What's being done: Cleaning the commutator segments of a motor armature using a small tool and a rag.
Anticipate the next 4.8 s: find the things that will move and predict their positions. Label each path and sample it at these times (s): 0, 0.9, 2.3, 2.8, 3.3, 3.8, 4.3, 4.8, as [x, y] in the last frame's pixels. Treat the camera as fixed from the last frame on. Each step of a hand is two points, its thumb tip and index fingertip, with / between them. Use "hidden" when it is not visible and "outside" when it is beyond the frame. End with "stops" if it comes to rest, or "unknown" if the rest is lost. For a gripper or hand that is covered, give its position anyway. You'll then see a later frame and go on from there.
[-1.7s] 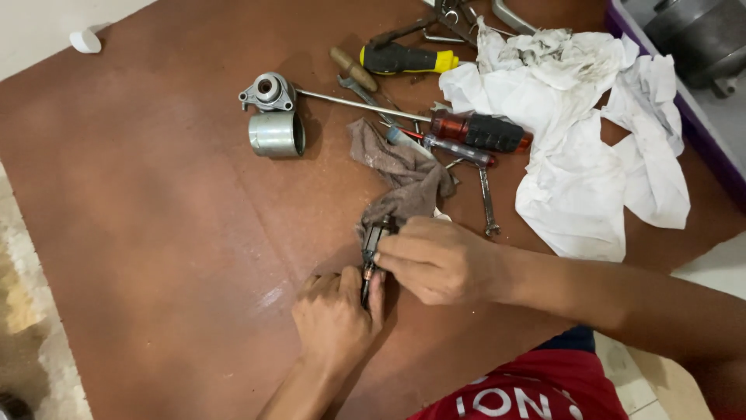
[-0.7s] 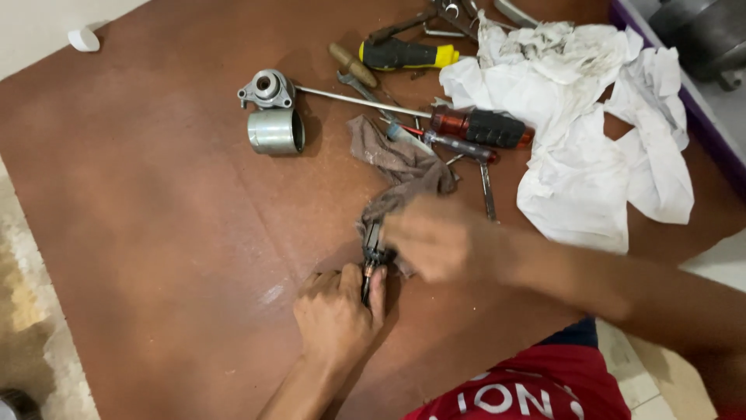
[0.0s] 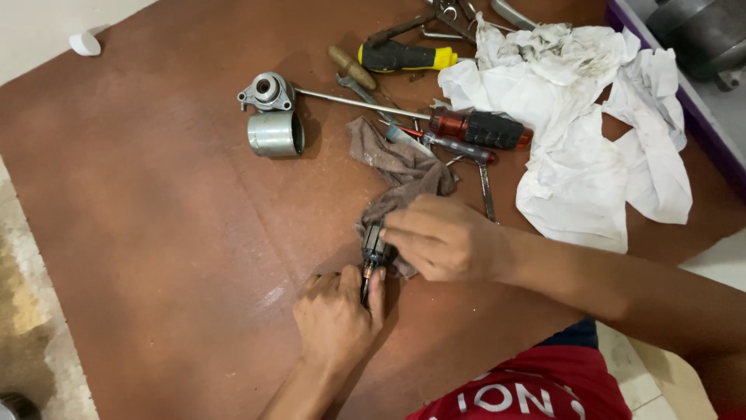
right hand: [395, 230]/[386, 237] [392, 226]/[390, 235] [393, 251]/[383, 249] [390, 240]/[384, 242] [385, 259]/[378, 253] [387, 236]/[389, 241] [391, 233]/[383, 227] [386, 229]/[387, 237]

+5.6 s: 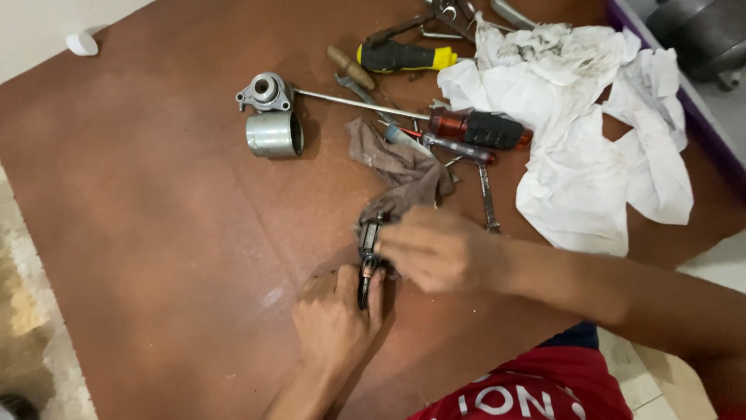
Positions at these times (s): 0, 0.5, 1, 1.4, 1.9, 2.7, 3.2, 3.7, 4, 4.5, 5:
brown rag: [404, 177] [404, 177] [404, 177] [404, 177] [404, 177] [404, 177] [404, 177] [404, 177] [404, 177] [404, 177] [419, 165]
short dark flat strip: hidden hidden hidden [392, 199] [383, 216] [403, 208] [386, 207] stops
flat steel knife blade: [404, 140] [404, 140] [404, 140] [404, 140] [404, 140] [404, 140] [404, 140] [404, 140] [417, 140] [449, 156] [470, 123]
small red-shaft tester screwdriver: [450, 146] [450, 146] [450, 146] [450, 146] [450, 146] [450, 146] [450, 146] [432, 144] [438, 144] [443, 144] [484, 172]
right hand: [387, 244]/[378, 247] [389, 236]/[381, 242] [389, 230]/[382, 234] [400, 210]/[392, 206] [393, 236]/[384, 230] [399, 223]/[390, 215] [456, 164]/[433, 152] [442, 170]/[426, 145] [452, 189]/[440, 151] [463, 162]/[460, 158] [501, 113]/[501, 108]

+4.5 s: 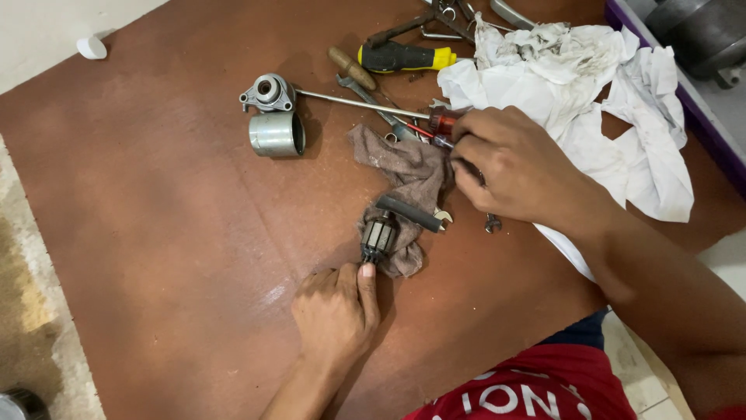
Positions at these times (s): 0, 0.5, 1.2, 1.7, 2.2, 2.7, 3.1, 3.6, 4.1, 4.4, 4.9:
brown rag: [410, 176] [417, 160] [428, 160] stops
flat steel knife blade: [448, 153] [467, 119] [478, 94] [397, 211] [400, 202] [401, 195] [395, 200] [402, 182] [395, 187] [397, 188] [395, 194]
small red-shaft tester screwdriver: [441, 140] [478, 165] stops
left hand: [364, 262]/[359, 291] [380, 274]/[361, 287] [380, 275]/[360, 285] [382, 276]/[360, 285] [381, 274]/[361, 286] [383, 274]/[362, 288] [381, 271]/[363, 292] [381, 271]/[363, 290] [380, 271]/[365, 292] [378, 274]/[363, 290] [378, 277]/[360, 291]
right hand: [461, 159]/[459, 155] [499, 110]/[498, 105] [534, 79]/[543, 77] [402, 254]/[389, 236] [406, 237]/[390, 231] [397, 246]/[386, 241] [390, 257]/[380, 247] [395, 230]/[387, 228] [391, 229]/[384, 233] [387, 232]/[379, 239] [381, 249]/[378, 252]

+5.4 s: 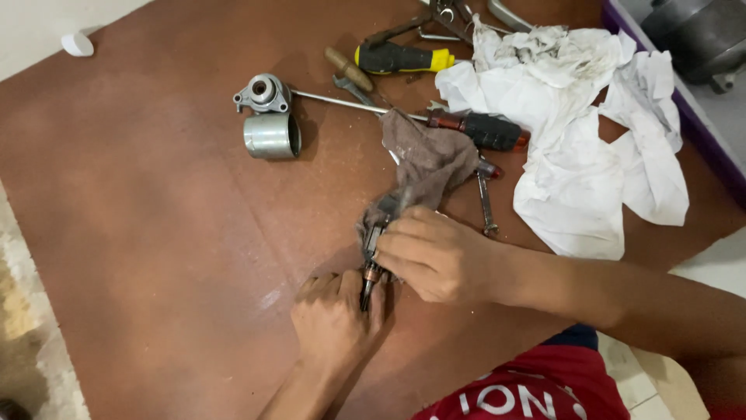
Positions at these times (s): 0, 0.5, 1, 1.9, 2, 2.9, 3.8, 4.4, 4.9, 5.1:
flat steel knife blade: [403, 202] [407, 202] [406, 195] [405, 204] [407, 181] [411, 185] [407, 197] [410, 178] [392, 188] [390, 191]
right hand: [385, 258]/[375, 256] [385, 256]/[381, 259] [382, 246]/[394, 256] [384, 248]/[384, 251] [398, 231]/[384, 232] [390, 235]/[385, 239] [381, 248]/[388, 256] [396, 218]/[387, 227] [395, 239]/[378, 241] [397, 229]/[384, 244]

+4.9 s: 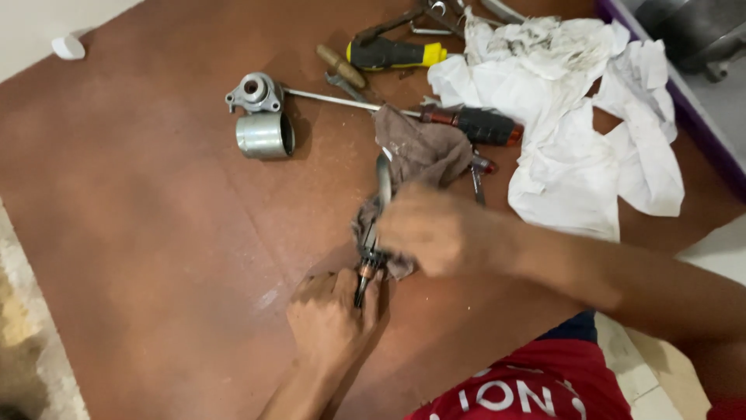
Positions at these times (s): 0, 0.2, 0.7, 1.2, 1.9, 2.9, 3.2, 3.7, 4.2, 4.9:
flat steel knife blade: [384, 186] [381, 188] [382, 180] [393, 177] [384, 181] [375, 180] [378, 178] [372, 186] [370, 194] [375, 186]
left hand: [373, 277]/[356, 291] [372, 276]/[357, 295] [372, 272]/[353, 291] [360, 262]/[344, 254] [358, 268]/[349, 254] [361, 265]/[351, 263] [359, 264]/[351, 258] [362, 265]/[353, 256] [362, 266]/[353, 254] [363, 267]/[358, 263]
right hand: [388, 236]/[371, 238] [390, 226]/[377, 241] [395, 224]/[381, 227] [391, 226]/[382, 227] [398, 226]/[376, 238] [396, 222]/[376, 227] [397, 226]/[377, 227] [399, 233]/[371, 238] [400, 243]/[374, 249] [407, 225]/[383, 240]

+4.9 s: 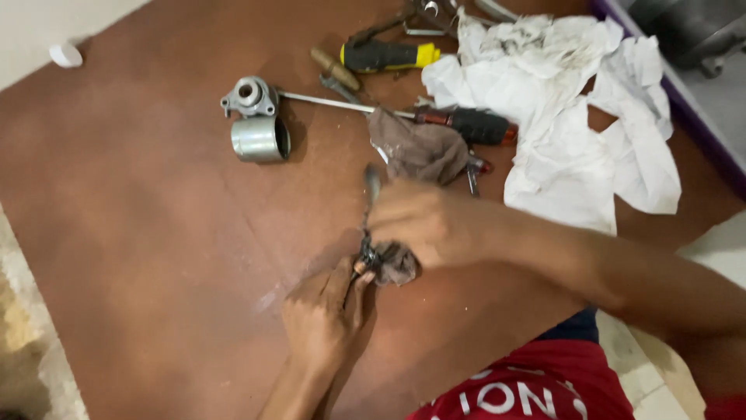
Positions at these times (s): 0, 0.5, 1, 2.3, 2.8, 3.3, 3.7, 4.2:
flat steel knife blade: [372, 189] [375, 191] [377, 187] [384, 180] [381, 181] [387, 180] [384, 175] [387, 184]
left hand: [361, 270]/[356, 266] [364, 272]/[355, 267] [362, 270]/[354, 263] [365, 272]/[355, 264] [364, 275]/[358, 271] [368, 272]/[359, 270] [364, 274]/[349, 251] [354, 270]/[343, 255]
right hand: [404, 228]/[380, 243] [405, 236]/[383, 246] [402, 236]/[385, 242] [408, 221]/[392, 231] [396, 230]/[385, 237] [401, 229]/[386, 232] [404, 216]/[391, 220] [391, 218]/[388, 228]

